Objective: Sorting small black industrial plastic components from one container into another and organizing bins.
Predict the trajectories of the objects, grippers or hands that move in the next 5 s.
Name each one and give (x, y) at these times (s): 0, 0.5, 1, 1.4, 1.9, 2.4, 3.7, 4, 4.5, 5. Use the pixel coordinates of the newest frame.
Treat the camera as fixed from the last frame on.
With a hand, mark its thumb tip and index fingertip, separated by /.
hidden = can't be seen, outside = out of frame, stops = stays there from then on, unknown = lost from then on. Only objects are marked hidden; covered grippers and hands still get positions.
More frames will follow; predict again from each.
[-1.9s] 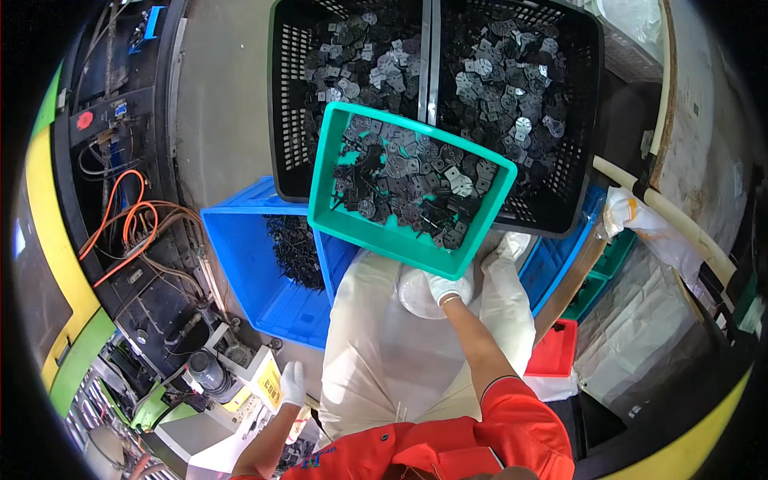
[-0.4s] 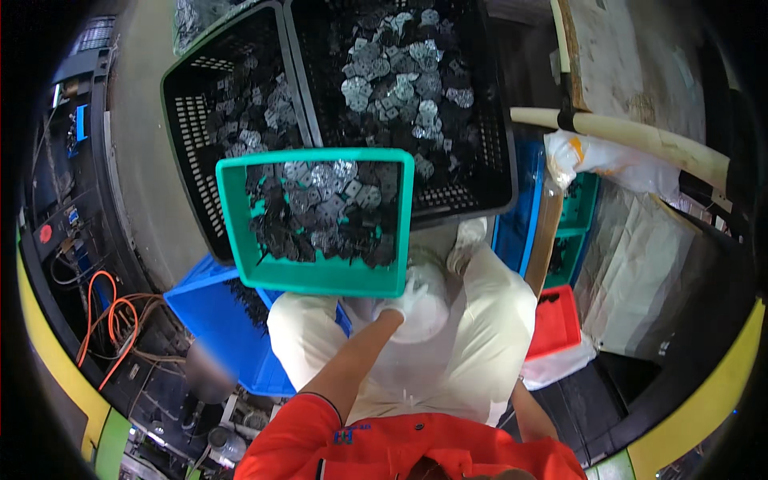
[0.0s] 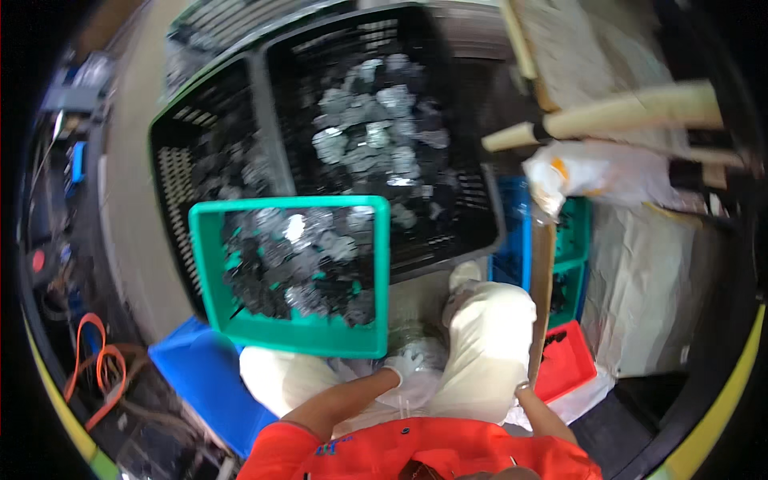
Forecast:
red plastic tray: (562, 362) (562, 362) (546, 353) (567, 356) (575, 322) (572, 335) (546, 347) (562, 367) stops
left hand: (413, 368)/(420, 357) (398, 370)/(393, 354) (315, 335)/(310, 313) (320, 317)/(316, 310) (319, 329)/(320, 319) (325, 332)/(326, 320) (347, 316)/(342, 310) (346, 316)/(341, 313) (366, 310)/(363, 308) (345, 309)/(332, 305)
right hand: (499, 332)/(492, 335) (493, 347)/(492, 346) (545, 372)/(555, 375) (576, 379)/(585, 376) (600, 311)/(606, 306) (592, 319)/(603, 305) (544, 361)/(554, 368) (567, 308)/(563, 299) (547, 286)/(543, 277) (525, 312)/(541, 303)

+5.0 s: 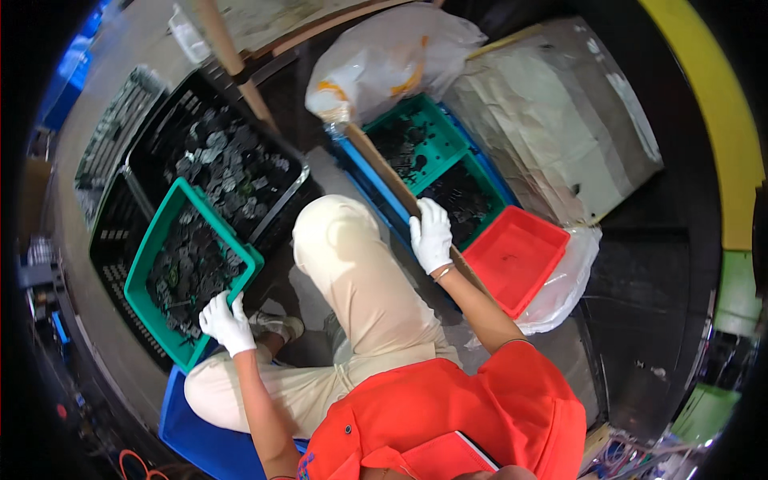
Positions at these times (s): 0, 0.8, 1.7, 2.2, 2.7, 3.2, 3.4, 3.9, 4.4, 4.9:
green plastic bin: (192, 272) (192, 277) (187, 273) (192, 273) (195, 272) (195, 270) (193, 272) (197, 266) (197, 265) (177, 290)
green plastic bin: (462, 202) (462, 202) (462, 202) (462, 202) (462, 202) (462, 202) (462, 202) (462, 202) (450, 211) (466, 218)
red plastic tray: (514, 259) (514, 259) (514, 259) (514, 259) (514, 259) (513, 261) (522, 246) (431, 144) (409, 151) (409, 151)
small bunch of black plastic parts: hidden (494, 250) (470, 268) (460, 272) hidden hidden hidden hidden hidden hidden
left hand: (237, 294)/(227, 295) (226, 294)/(217, 295) (218, 297)/(208, 298) (222, 296)/(214, 297) (225, 295)/(216, 296) (231, 291)/(221, 293) (232, 292)/(224, 295) (233, 295)/(225, 296) (226, 298)/(213, 296) (183, 341)/(202, 335)
right hand: (414, 219)/(421, 201) (455, 233)/(451, 231) (465, 275)/(478, 257) (454, 273)/(464, 266) (456, 241)/(454, 242) (536, 278)/(544, 279) (556, 261)/(563, 265) (458, 166)/(467, 170) (468, 239)/(475, 246) (494, 238)/(501, 240)

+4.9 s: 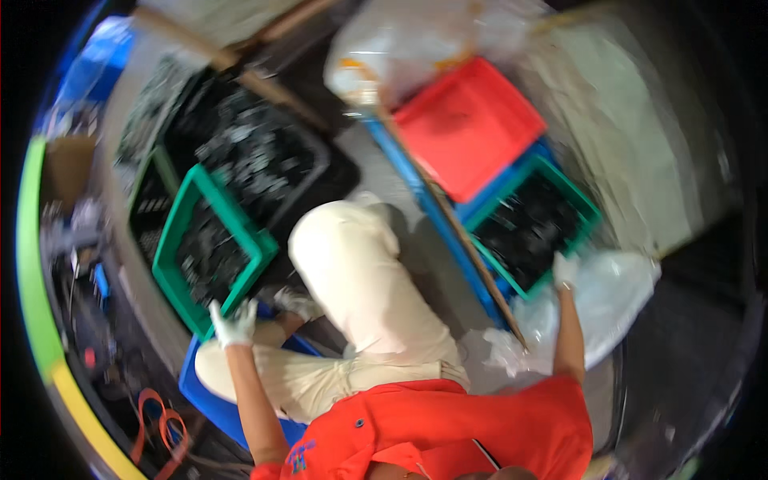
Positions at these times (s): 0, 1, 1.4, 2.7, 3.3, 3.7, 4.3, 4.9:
green plastic bin: (212, 252) (233, 235) (211, 232) (574, 223) (618, 188) (618, 159) (599, 178) (622, 261)
green plastic bin: (532, 224) (528, 128) (497, 120) (481, 103) stops
left hand: (211, 299)/(232, 295) (236, 282)/(242, 280) (214, 303)/(217, 297) (520, 222)/(522, 229) (544, 177)/(562, 201) (524, 158)/(558, 177) (518, 154)/(548, 180) (472, 144)/(482, 153)
right hand: (558, 252)/(565, 255) (576, 165)/(576, 167) (528, 151)/(536, 157) (669, 212)/(676, 183) (664, 129)/(654, 110) (647, 93)/(642, 81) (659, 112)/(652, 100) (671, 288)/(673, 281)

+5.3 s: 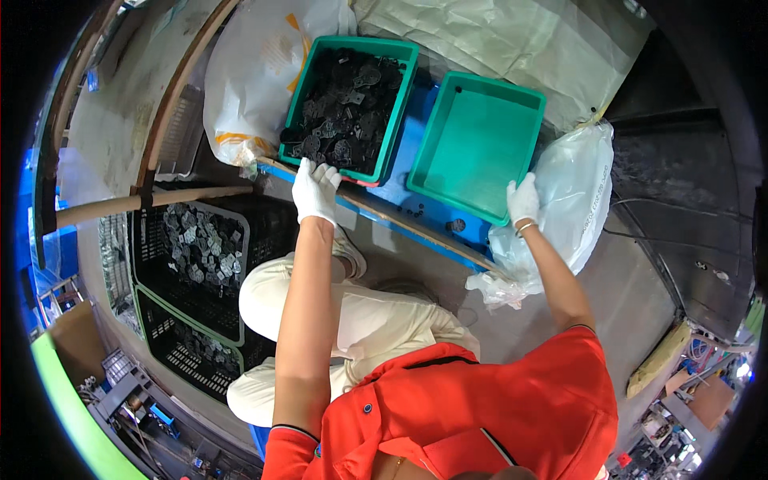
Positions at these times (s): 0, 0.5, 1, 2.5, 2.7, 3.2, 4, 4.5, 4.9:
green plastic bin: (478, 146) (439, 154) (458, 162) (425, 154) stops
green plastic bin: (349, 108) (346, 110) (346, 109) (337, 99) (308, 125) (207, 248) (178, 304) (179, 319) (184, 319)
red plastic tray: (366, 184) (366, 184) (366, 184) (366, 184) (366, 184) (366, 184) (509, 174) (511, 194) (503, 180)
left hand: (302, 157)/(313, 162) (322, 163)/(324, 174) (311, 158)/(314, 168) (275, 169)/(275, 174) (233, 232)/(233, 236) (216, 377)/(216, 384) (218, 398)/(220, 393) (219, 400)/(221, 397) (226, 402)/(231, 400)
right hand: (513, 181)/(525, 179) (459, 194)/(470, 192) (490, 206)/(496, 203) (475, 172)/(487, 160) (457, 226)/(460, 217) (442, 178)/(458, 169) (559, 170)/(570, 162) (552, 193)/(559, 193) (443, 152)/(440, 143)

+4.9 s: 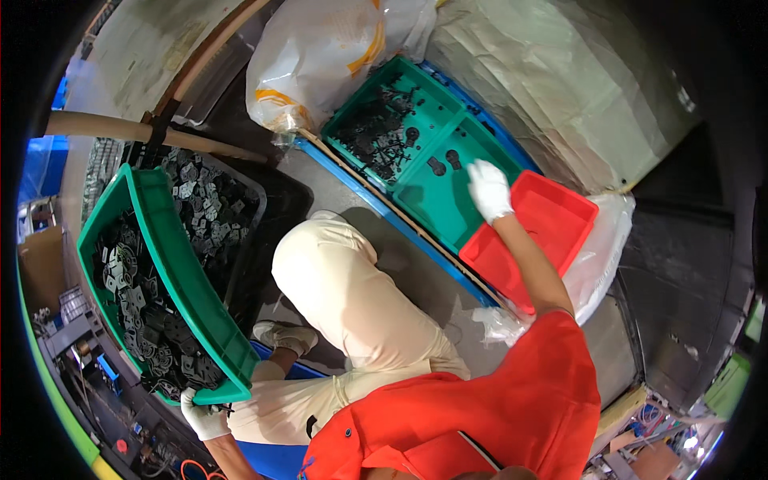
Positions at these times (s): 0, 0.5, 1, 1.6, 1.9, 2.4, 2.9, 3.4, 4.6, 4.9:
green plastic bin: (162, 292) (165, 313) (191, 310) (197, 301) (203, 291) (193, 257) (189, 274) (208, 273) (205, 298) (190, 317)
left hand: (191, 390)/(196, 389) (196, 401)/(199, 398) (216, 383)/(221, 383) (190, 364)/(190, 366) (185, 352)/(186, 353) (173, 311)/(177, 311) (183, 335)/(183, 333) (191, 335)/(190, 331) (187, 353)/(183, 352) (156, 361)/(156, 349)
right hand: (475, 181)/(474, 171) (365, 167)/(362, 159) (383, 156)/(377, 143) (394, 139)/(393, 143) (393, 116)/(395, 122) (152, 366)/(154, 361) (177, 399)/(172, 397) (220, 231)/(203, 211) (182, 309)/(171, 313) (168, 333)/(165, 326)

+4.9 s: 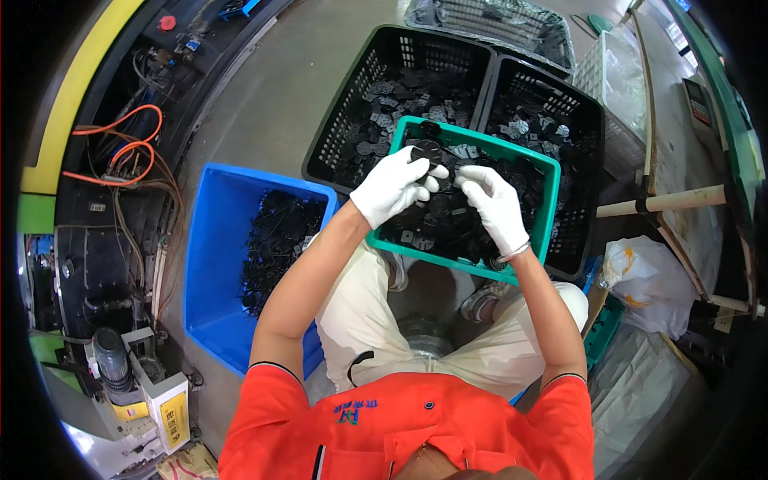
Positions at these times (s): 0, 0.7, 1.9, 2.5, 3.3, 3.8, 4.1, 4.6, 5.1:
black plastic part: (430, 156) (475, 146) hidden hidden hidden hidden hidden hidden hidden
left hand: (428, 160)/(437, 156) (474, 168)/(473, 136) (440, 211)/(447, 182) (461, 182)/(463, 154) (433, 183)/(430, 171) (465, 185)/(465, 171) (427, 185)/(430, 169) (438, 182)/(437, 167) (431, 190)/(436, 173)
right hand: (469, 186)/(466, 174) (485, 169)/(481, 150) (472, 211)/(474, 199) (477, 188)/(473, 179) (473, 147)/(478, 140) (484, 163)/(480, 161) (515, 150)/(512, 147) (510, 150)/(502, 153) (462, 174)/(460, 163)

